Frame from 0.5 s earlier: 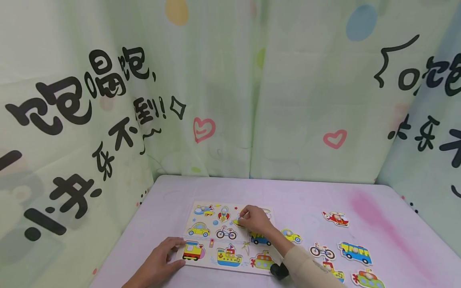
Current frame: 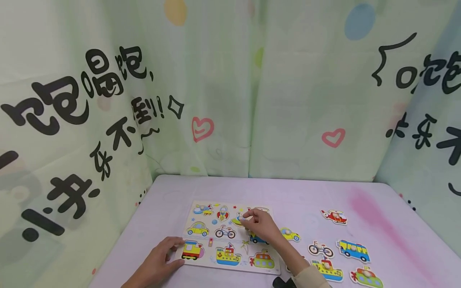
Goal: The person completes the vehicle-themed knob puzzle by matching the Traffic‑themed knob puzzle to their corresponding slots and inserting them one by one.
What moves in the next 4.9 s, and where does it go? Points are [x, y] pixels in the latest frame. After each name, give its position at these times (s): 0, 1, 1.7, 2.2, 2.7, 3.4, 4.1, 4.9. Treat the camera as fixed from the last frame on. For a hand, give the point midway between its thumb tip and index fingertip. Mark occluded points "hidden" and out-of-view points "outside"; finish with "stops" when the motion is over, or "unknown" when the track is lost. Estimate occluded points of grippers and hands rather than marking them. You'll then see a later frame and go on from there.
right hand: [248, 219] [261, 221] [287, 215] [308, 213] [325, 214] [337, 214] stops

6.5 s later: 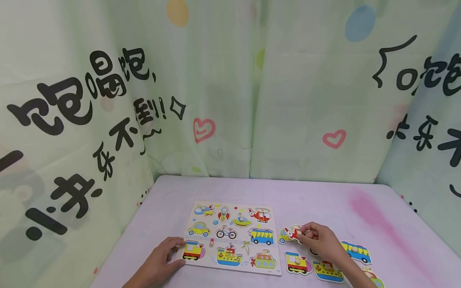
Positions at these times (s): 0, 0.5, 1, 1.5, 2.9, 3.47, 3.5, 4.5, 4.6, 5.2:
red helicopter puzzle piece: [294, 233] [283, 233] [271, 232] [265, 227] [257, 214] stops
right hand: [302, 232] [291, 231] [278, 231] [273, 226] [266, 214] [265, 213] [265, 213] [271, 221] [272, 223] [278, 229]

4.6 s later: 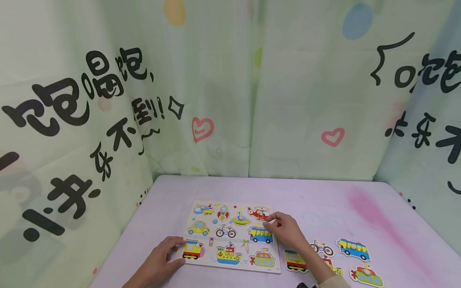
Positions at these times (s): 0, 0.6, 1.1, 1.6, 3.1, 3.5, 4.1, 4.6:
yellow car puzzle piece: [283, 236] [283, 236] [283, 236] [286, 235] [278, 235] [266, 238] [247, 243] [233, 241]
right hand: [271, 222] [277, 228] [287, 231] [291, 230] [286, 232] [274, 235] [254, 240] [241, 237]

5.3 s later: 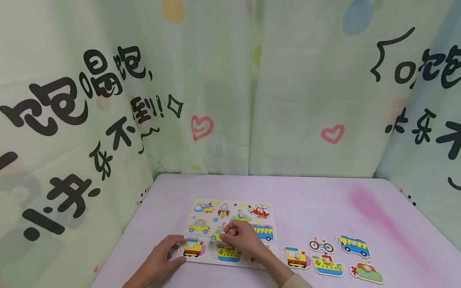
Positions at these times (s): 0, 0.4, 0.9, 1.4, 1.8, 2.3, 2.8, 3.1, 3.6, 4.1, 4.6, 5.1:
yellow car puzzle piece: [220, 234] [209, 233] [199, 228] stops
right hand: [228, 232] [218, 230] [211, 226] [207, 224] [206, 224] [205, 223] [207, 224] [208, 225] [211, 229] [216, 234] [224, 238] [231, 241]

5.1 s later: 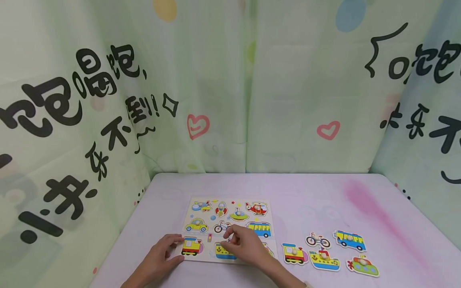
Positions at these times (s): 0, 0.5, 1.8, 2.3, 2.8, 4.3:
right hand: [229, 239] [242, 241] [280, 248] [288, 248] [301, 244] [318, 237]

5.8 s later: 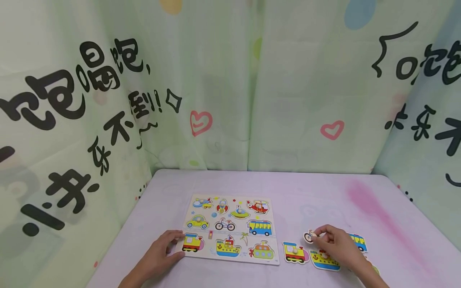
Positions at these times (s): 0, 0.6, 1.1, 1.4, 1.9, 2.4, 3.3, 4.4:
bicycle puzzle piece: [314, 238] [294, 252] [283, 247] [276, 242] [262, 236] [252, 234] [236, 225] [224, 225]
right hand: [316, 235] [296, 247] [286, 244] [279, 239] [267, 234] [258, 232] [243, 224] [231, 223]

